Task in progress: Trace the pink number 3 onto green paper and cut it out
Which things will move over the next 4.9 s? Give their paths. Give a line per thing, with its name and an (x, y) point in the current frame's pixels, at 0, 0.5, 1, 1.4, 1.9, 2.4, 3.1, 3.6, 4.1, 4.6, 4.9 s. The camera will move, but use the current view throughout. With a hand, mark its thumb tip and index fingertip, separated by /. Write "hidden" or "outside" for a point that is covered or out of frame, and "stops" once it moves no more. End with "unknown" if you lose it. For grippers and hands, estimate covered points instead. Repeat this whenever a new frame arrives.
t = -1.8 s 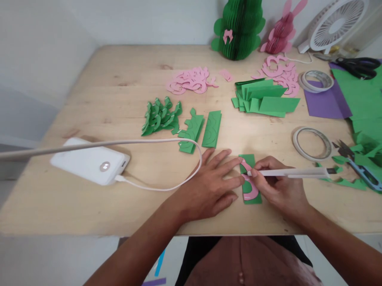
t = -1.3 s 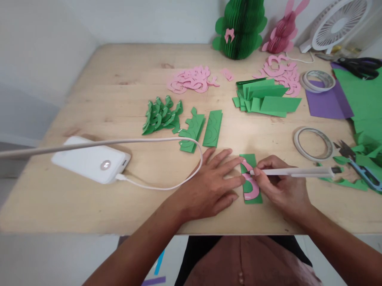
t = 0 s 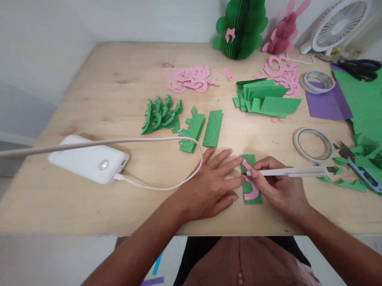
white pen: (289, 172) (291, 172) (293, 171) (294, 170) (296, 172) (297, 176) stops

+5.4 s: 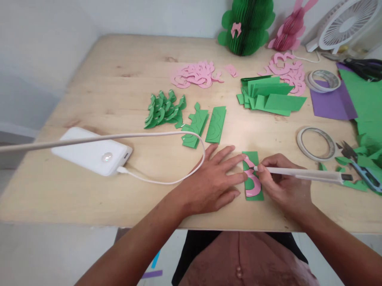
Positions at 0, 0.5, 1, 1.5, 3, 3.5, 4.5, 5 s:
white pen: (301, 172) (300, 173) (299, 174) (305, 172) (291, 225) (292, 225) (305, 224) (297, 239)
left hand: (237, 192)/(248, 178) (237, 192)/(247, 178) (237, 192)/(249, 177) (237, 192)/(247, 179) (244, 192)/(248, 176) stops
right hand: (258, 165)/(261, 172) (258, 165)/(262, 173) (257, 167)/(260, 174) (261, 164)/(263, 169) (264, 200)/(256, 190) (264, 200)/(256, 191) (266, 202)/(258, 192) (266, 207)/(256, 197)

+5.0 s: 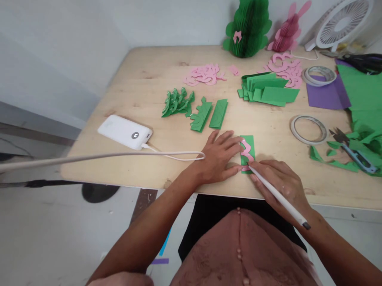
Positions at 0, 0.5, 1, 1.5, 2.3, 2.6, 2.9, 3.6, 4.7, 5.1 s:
white pen: (278, 196) (279, 199) (278, 199) (278, 200) (276, 200) (276, 200) (277, 200) (278, 200) (289, 168) (285, 165)
right hand: (255, 174)/(247, 167) (254, 175)/(248, 168) (255, 175)/(249, 168) (254, 175)/(249, 168) (254, 175)/(247, 167) (254, 176)/(246, 166) (254, 175)/(247, 167) (255, 175)/(247, 166) (252, 164)/(253, 165) (250, 163)/(252, 166)

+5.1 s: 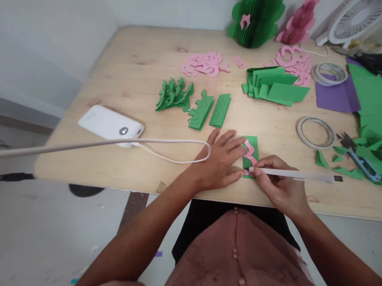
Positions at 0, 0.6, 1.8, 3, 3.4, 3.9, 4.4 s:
white pen: (294, 174) (292, 174) (295, 178) (300, 180) (301, 180) (302, 181) (295, 179)
right hand: (254, 168)/(256, 171) (254, 169)/(254, 172) (255, 170)/(256, 173) (259, 169)/(260, 173) (260, 169)/(261, 174) (260, 169)/(262, 174) (257, 167)/(256, 164)

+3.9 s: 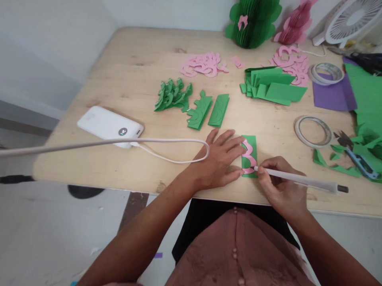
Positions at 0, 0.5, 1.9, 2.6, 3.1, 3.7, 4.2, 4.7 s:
white pen: (300, 179) (292, 177) (286, 177) (288, 179) (289, 180) (288, 177) stops
right hand: (259, 168)/(260, 173) (256, 165)/(255, 162) (255, 166)/(251, 162) (256, 166)/(253, 163) (257, 166)/(256, 165) (255, 166)/(252, 162) stops

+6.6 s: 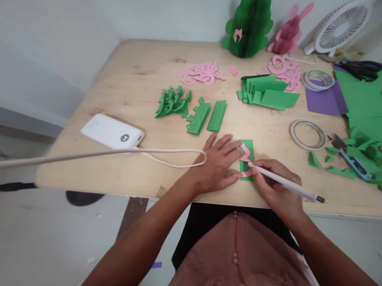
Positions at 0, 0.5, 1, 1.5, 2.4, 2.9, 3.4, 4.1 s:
white pen: (285, 182) (289, 183) (283, 181) (286, 183) (291, 183) (292, 176) (290, 163) (286, 163)

